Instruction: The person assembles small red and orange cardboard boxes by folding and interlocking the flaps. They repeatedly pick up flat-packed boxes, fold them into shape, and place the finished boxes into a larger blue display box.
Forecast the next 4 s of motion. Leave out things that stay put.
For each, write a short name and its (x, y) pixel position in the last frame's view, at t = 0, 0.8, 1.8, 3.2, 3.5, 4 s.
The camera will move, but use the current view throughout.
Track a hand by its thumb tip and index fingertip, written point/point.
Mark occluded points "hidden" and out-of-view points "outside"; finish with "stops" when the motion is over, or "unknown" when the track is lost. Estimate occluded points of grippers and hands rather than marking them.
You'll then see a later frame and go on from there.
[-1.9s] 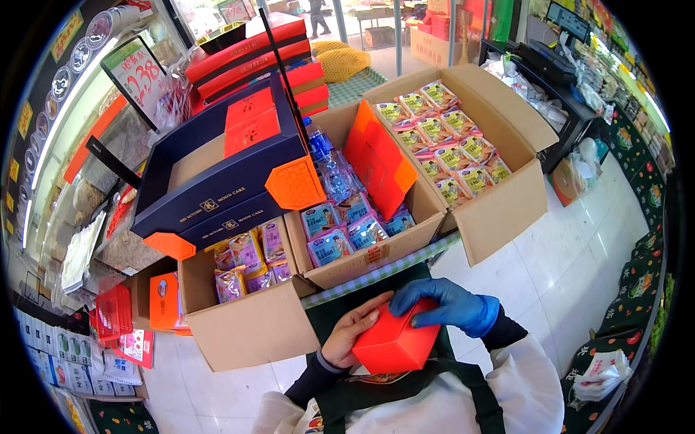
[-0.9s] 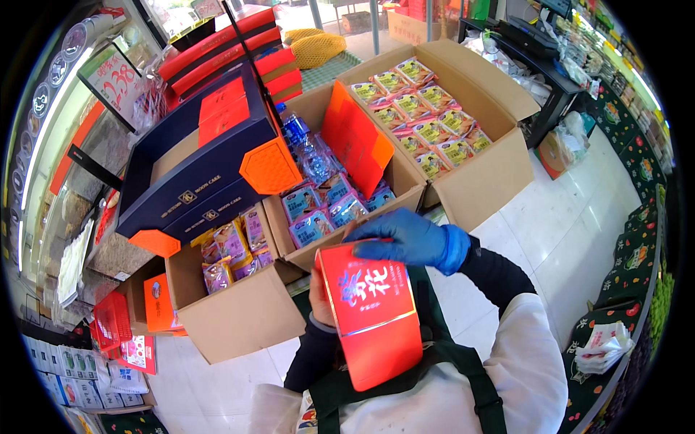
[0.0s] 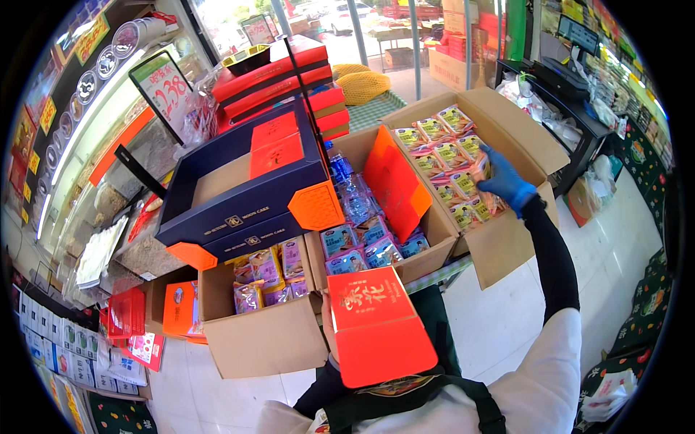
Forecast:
small red cardboard box: (375, 320) (377, 310) (391, 313) (402, 359) stops
yellow and orange wrapped mooncake: (480, 168) (425, 372) (383, 332) (401, 356) hidden hidden
left hand: (332, 303)/(370, 283) (311, 316)/(349, 287) (341, 310)/(389, 293) (385, 352)/(388, 335) (391, 377)/(394, 347) (393, 365)/(393, 335)
right hand: (480, 186)/(480, 149) (451, 370)/(405, 373) (427, 336)/(453, 286) (420, 336)/(410, 329) (420, 363)/(410, 347) (414, 366)/(407, 336)

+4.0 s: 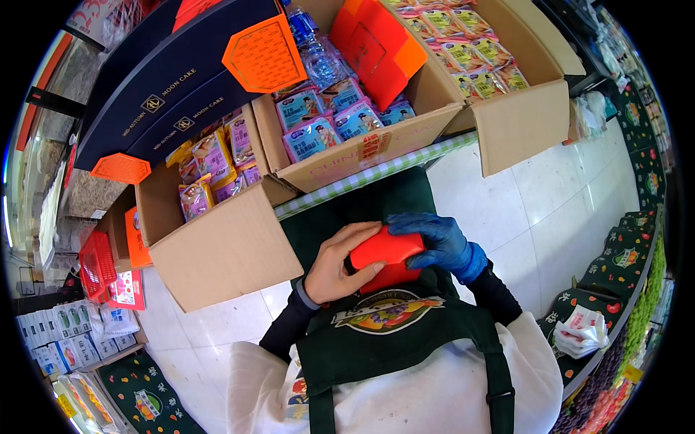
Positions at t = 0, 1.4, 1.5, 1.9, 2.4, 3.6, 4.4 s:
small red cardboard box: (387, 258) (387, 261) (387, 261) (384, 258) (388, 237) (139, 73) (116, 69)
left hand: (381, 269)/(380, 229) (381, 259)/(389, 231) (382, 262)/(392, 233) (378, 267)/(390, 237) (375, 282)/(326, 202) (231, 200)/(219, 191) (217, 199)/(220, 194)
right hand: (406, 269)/(396, 230) (407, 259)/(393, 245) (406, 266)/(392, 249) (404, 268)/(390, 255) (405, 265)/(414, 200) (141, 80)/(131, 49) (397, 25)/(392, 4)

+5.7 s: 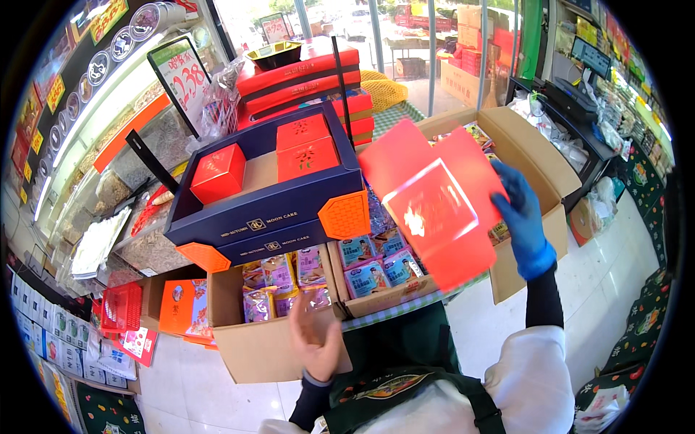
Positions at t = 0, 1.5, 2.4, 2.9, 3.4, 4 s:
small red cardboard box: (434, 204) (429, 303) (425, 328) (426, 339) (417, 344) (417, 343)
left hand: (339, 325)/(302, 293) (419, 316)/(379, 278) (420, 340)/(366, 285) (419, 352)/(403, 314) (414, 347)/(399, 317) (398, 340)/(399, 329)
right hand: (489, 197)/(490, 167) (441, 333)/(438, 303) (437, 345)/(454, 307) (435, 343)/(442, 318) (430, 346)/(436, 328) (434, 336)/(435, 325)

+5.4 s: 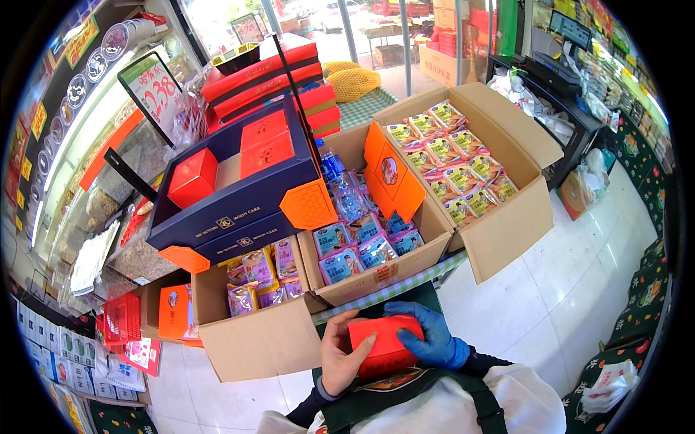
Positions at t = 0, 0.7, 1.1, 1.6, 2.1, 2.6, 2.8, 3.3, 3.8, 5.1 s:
small red cardboard box: (384, 345) (390, 360) (386, 378) (384, 381) (381, 376) (382, 374) (383, 372) (380, 372) (382, 370) (388, 335)
left hand: (374, 338)/(358, 313) (354, 333)/(390, 327) (364, 365)/(394, 331) (365, 369)/(387, 323) (364, 359)/(375, 319) (366, 369)/(380, 340) (367, 370)/(379, 340) (368, 373)/(380, 339) (377, 373)/(386, 335) (353, 301)/(373, 295)
right hand: (398, 334)/(391, 310) (409, 349)/(394, 334) (403, 368)/(385, 355) (401, 373)/(383, 362) (401, 366)/(382, 352) (406, 367)/(388, 360) (404, 368)/(388, 357) (383, 379)/(383, 370) (388, 379)/(387, 370) (396, 281)/(377, 296)

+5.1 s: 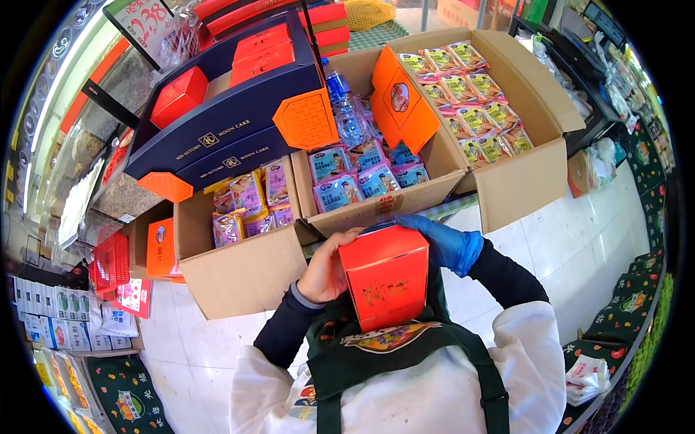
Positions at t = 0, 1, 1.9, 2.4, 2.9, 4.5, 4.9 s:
small red cardboard box: (386, 277) (343, 253) (297, 207) (293, 198) (348, 217) (390, 304) (381, 298)
yellow and orange wrapped mooncake: hidden hidden (478, 154) (467, 123) (388, 233) (395, 316) (379, 306)
left hand: (349, 234)/(373, 229) (283, 220)/(302, 201) (243, 213)/(268, 187) (255, 212)/(283, 188) (287, 226)/(323, 208) (369, 309)/(377, 309) (351, 288)/(360, 291)
right hand: (400, 216)/(376, 231) (435, 128)/(423, 125) (481, 143)/(465, 129) (502, 157)/(496, 81) (382, 273)/(355, 268) (417, 281)/(402, 273) (392, 280)/(380, 270)

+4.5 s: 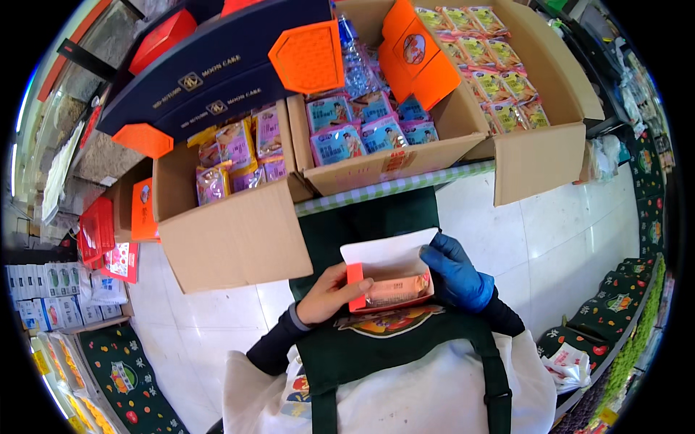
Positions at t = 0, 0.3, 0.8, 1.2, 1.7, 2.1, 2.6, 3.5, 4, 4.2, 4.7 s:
small red cardboard box: (389, 277) (378, 268) (377, 279) (380, 269) (384, 277) (384, 275) (383, 278) (230, 261) (140, 158) (132, 62) (143, 65)
yellow and orange wrapped mooncake: (394, 290) (376, 277) hidden hidden hidden hidden hidden hidden hidden hidden hidden
left hand: (366, 282)/(374, 280) (346, 256)/(355, 259) (357, 273)/(364, 252) (362, 274)/(366, 241) (362, 257)/(376, 247) (366, 269)/(381, 257) (369, 292)/(383, 275) (224, 226)/(265, 187) (152, 202)/(158, 173) (122, 142)/(103, 135) (123, 113)/(97, 105)
right hand: (421, 252)/(404, 242) (392, 249)/(378, 238) (400, 281)/(381, 256) (393, 275)/(382, 246) (406, 254)/(388, 247) (407, 267)/(390, 262) (406, 296)/(391, 280) (316, 335)/(209, 175) (159, 187)/(91, 91) (136, 52)/(124, 11) (136, 51)/(140, 35)

